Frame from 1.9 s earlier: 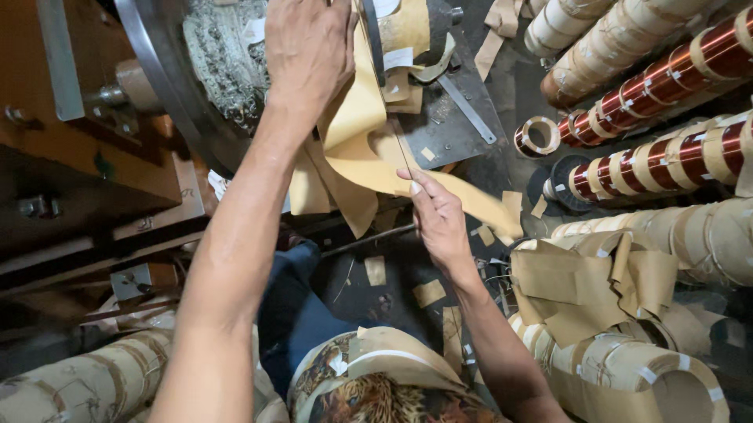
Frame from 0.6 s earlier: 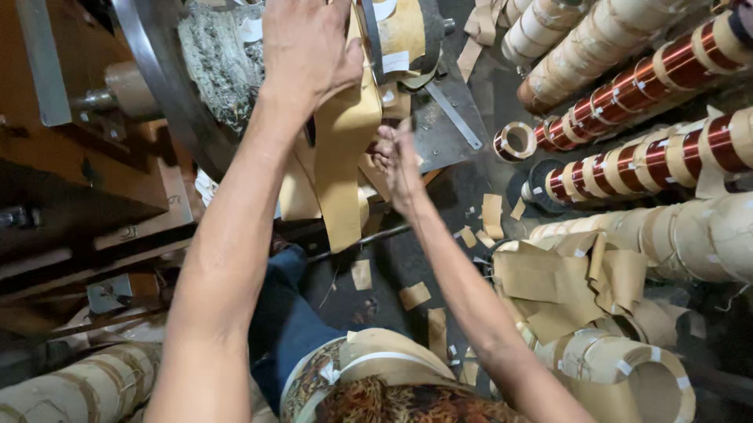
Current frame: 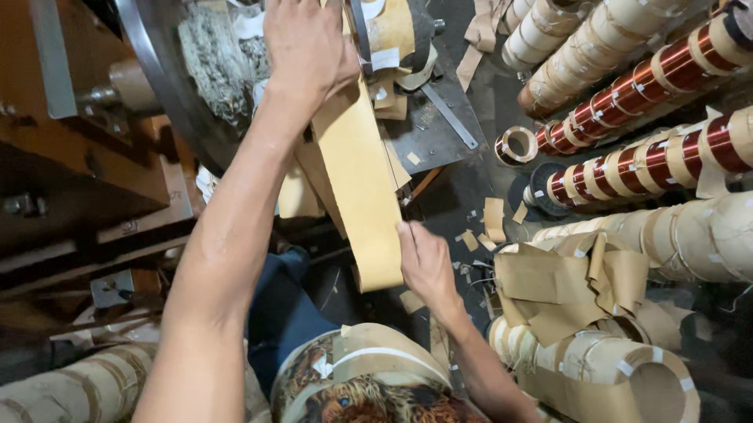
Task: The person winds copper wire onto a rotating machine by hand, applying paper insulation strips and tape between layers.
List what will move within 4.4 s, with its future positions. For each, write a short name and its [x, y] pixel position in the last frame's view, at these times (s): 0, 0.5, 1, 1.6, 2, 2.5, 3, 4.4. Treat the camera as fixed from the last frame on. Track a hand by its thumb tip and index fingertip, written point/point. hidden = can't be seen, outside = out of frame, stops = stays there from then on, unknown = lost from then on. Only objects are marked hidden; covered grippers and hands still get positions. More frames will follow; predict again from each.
winding spool with metal handwheel: hidden hidden [280, 53] [280, 53] [280, 53] [280, 53] [280, 53] [253, 60]
tan insulation paper strip: [359, 176] [362, 159] [359, 140] [296, 86] [332, 138] [358, 111] [357, 94] [359, 72]
thin copper wire: [393, 182] [399, 180] [387, 146] [369, 152] [356, 157] [380, 135] [403, 144] [386, 108]
right hand: [403, 222]/[405, 236] [409, 223]/[407, 229] [390, 174]/[396, 181] [347, 170]/[353, 158] [357, 197]/[369, 205] [391, 179]/[397, 184] [407, 176]/[406, 179] [390, 128]/[396, 116]

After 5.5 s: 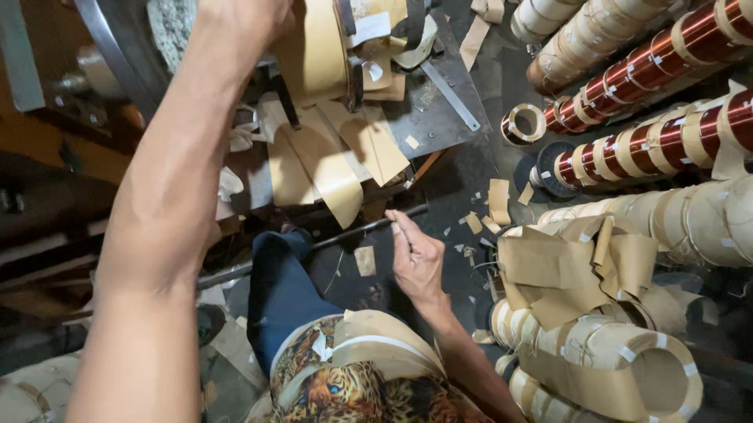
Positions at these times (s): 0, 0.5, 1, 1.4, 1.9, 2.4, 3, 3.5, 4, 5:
winding spool with metal handwheel: hidden [189, 33] [217, 40] [216, 41] [223, 43] [196, 41] [216, 32] [239, 38] [240, 39] hidden
tan insulation paper strip: hidden [316, 45] [277, 4] [278, 7] [290, 25] [304, 55] stops
thin copper wire: [376, 165] [362, 143] [364, 171] [366, 171] [370, 174] [365, 178] [368, 169] [371, 165] [371, 161] [384, 152]
right hand: [398, 228]/[395, 210] [373, 184]/[370, 168] [382, 228]/[378, 217] [383, 229]/[378, 216] [387, 228]/[383, 216] [387, 230]/[382, 220] [391, 234]/[385, 221] [392, 238]/[390, 222] [391, 237]/[390, 220] [406, 227]/[403, 211]

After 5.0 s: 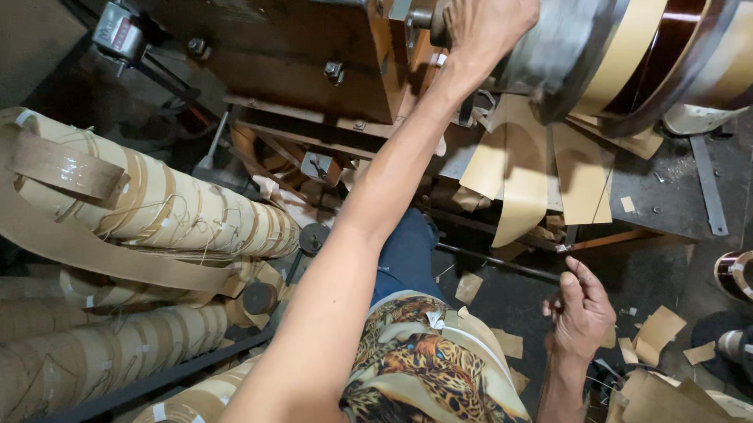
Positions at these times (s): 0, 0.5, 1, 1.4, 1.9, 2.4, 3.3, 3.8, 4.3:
winding spool with metal handwheel: hidden hidden hidden [537, 65] [554, 56] [548, 51] [530, 45] [518, 45] [518, 51]
tan insulation paper strip: [524, 182] [524, 182] [524, 182] [524, 182] [543, 214] [581, 242] [655, 275] [643, 270] [624, 265]
thin copper wire: [600, 200] [582, 198] [564, 196] [528, 199] [523, 206] [524, 214] [543, 216] [543, 211] [545, 200]
right hand: [569, 276]/[573, 263] [544, 293]/[544, 275] [547, 301]/[527, 274] [489, 277]/[499, 272] [506, 257]/[512, 254] [515, 268]/[511, 259] [522, 293]/[522, 273] [525, 276]/[528, 260] [531, 254]/[535, 236]

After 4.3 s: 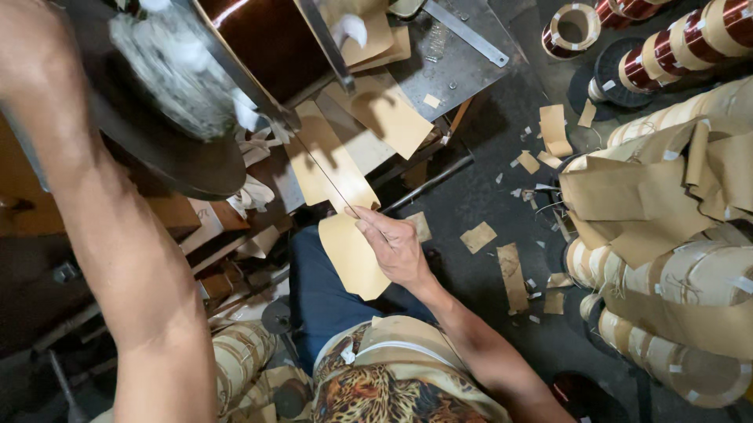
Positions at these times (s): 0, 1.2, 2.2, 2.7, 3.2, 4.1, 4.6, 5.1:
winding spool with metal handwheel: [194, 71] [172, 81] [183, 103] stops
tan insulation paper strip: [351, 249] [347, 246] [389, 266] [361, 228] [367, 224] [410, 210] [463, 298] [334, 176]
thin copper wire: [327, 176] [310, 176] [343, 179] [359, 181] [342, 178] [306, 132] [332, 173] [305, 138]
left hand: [52, 29]/outside [77, 127]/outside [311, 239]/[259, 211] [349, 217]/[360, 226] [358, 221]/[345, 200] [349, 188]/[327, 160] [374, 212]/[360, 189] [346, 170]/[321, 145]
right hand: [362, 225]/[353, 206] [350, 216]/[339, 201] [382, 213]/[367, 214] [396, 212]/[390, 195] [375, 209]/[387, 205] [480, 257]/[482, 254] [451, 252]/[458, 250] [296, 104]/[310, 90]

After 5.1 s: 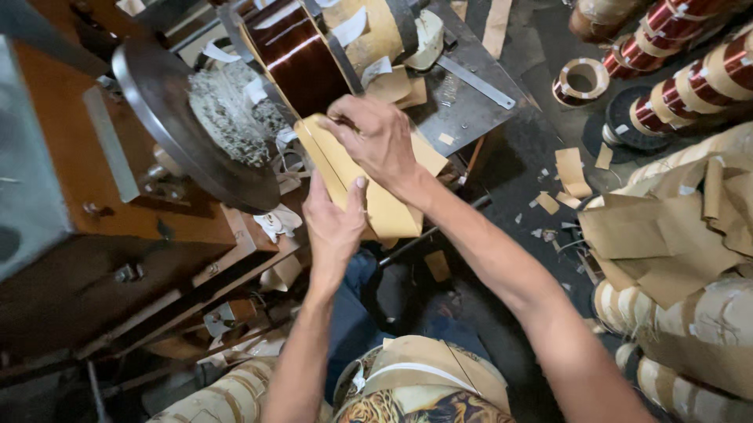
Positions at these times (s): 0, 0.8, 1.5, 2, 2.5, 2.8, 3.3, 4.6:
winding spool with metal handwheel: [241, 106] [241, 106] [241, 106] [241, 106] [241, 106] [255, 127] [273, 101] [319, 98]
tan insulation paper strip: [353, 182] [349, 161] [363, 152] [343, 132] [381, 213] [375, 202] [372, 182] [380, 122]
thin copper wire: [329, 162] [294, 145] [289, 113] [291, 106] [432, 360] stops
left hand: [364, 182]/[344, 160] [332, 168]/[341, 185] [313, 124]/[320, 148] [304, 121]/[310, 140] [302, 85]/[288, 65] [294, 33]/[280, 11] [342, 67]/[312, 37] [384, 80]/[360, 44]
right hand: [325, 124]/[338, 113] [304, 59]/[311, 46] unknown

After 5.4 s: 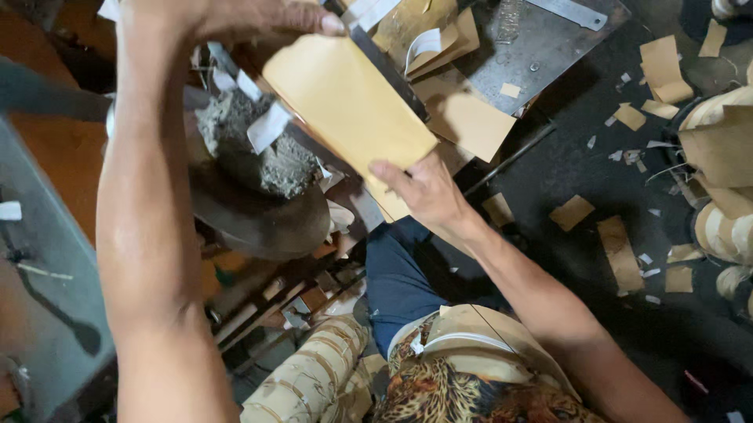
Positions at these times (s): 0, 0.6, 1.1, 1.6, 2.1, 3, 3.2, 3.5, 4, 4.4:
winding spool with metal handwheel: [259, 135] [244, 138] [245, 141] [243, 151] [224, 140] [242, 124] [240, 121] [233, 123] [184, 117] [166, 139]
tan insulation paper strip: [347, 106] [326, 89] [326, 99] [320, 99] [275, 53] stops
thin copper wire: [485, 337] [485, 337] [385, 220] [377, 194] [364, 173] [371, 192] [371, 191] [386, 189] [386, 149] [389, 157]
left hand: [327, 35]/[290, 30] [328, 58]/[281, 33] [294, 65]/[261, 25] [278, 46]/[256, 18] [148, 90]/[133, 60] [237, 199]/[202, 164] [239, 195]/[203, 162] [244, 194]/[203, 164] [239, 189]/[162, 167] [224, 193]/[147, 173]
right hand: [375, 163]/[368, 164] [318, 129]/[337, 156] [446, 300]/[427, 287] [429, 247]/[418, 231] [393, 213]/[381, 205] [422, 244]/[410, 237] [422, 242]/[411, 237] [423, 243]/[414, 239] [417, 226]/[405, 225] [415, 219]/[404, 219]

